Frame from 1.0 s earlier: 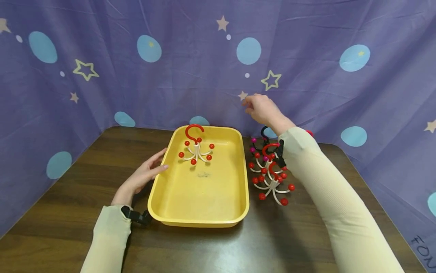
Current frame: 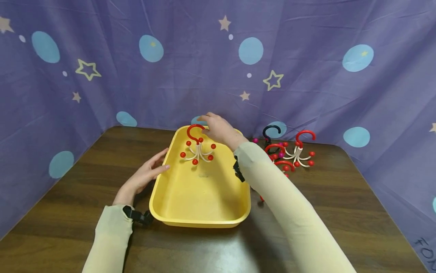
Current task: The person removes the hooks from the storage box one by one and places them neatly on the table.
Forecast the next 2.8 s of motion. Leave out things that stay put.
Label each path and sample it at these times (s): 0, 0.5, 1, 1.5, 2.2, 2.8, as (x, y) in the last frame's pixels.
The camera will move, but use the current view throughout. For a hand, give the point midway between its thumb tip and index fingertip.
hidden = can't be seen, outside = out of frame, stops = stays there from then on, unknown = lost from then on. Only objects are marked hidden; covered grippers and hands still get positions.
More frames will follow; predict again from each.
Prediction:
white multi-arm hanger with red hook and red ball tips: (198, 148) (198, 148) (202, 151) (205, 152) (216, 146) (229, 134)
right hand: (193, 126) (184, 132) (187, 135) (191, 138) (203, 134) (216, 121)

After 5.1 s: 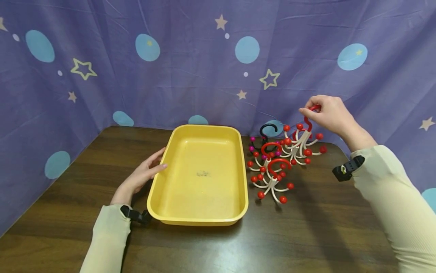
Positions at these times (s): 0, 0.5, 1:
white multi-arm hanger with red hook and red ball tips: (306, 135) (307, 149) (307, 157)
right hand: (298, 113) (299, 128) (297, 139)

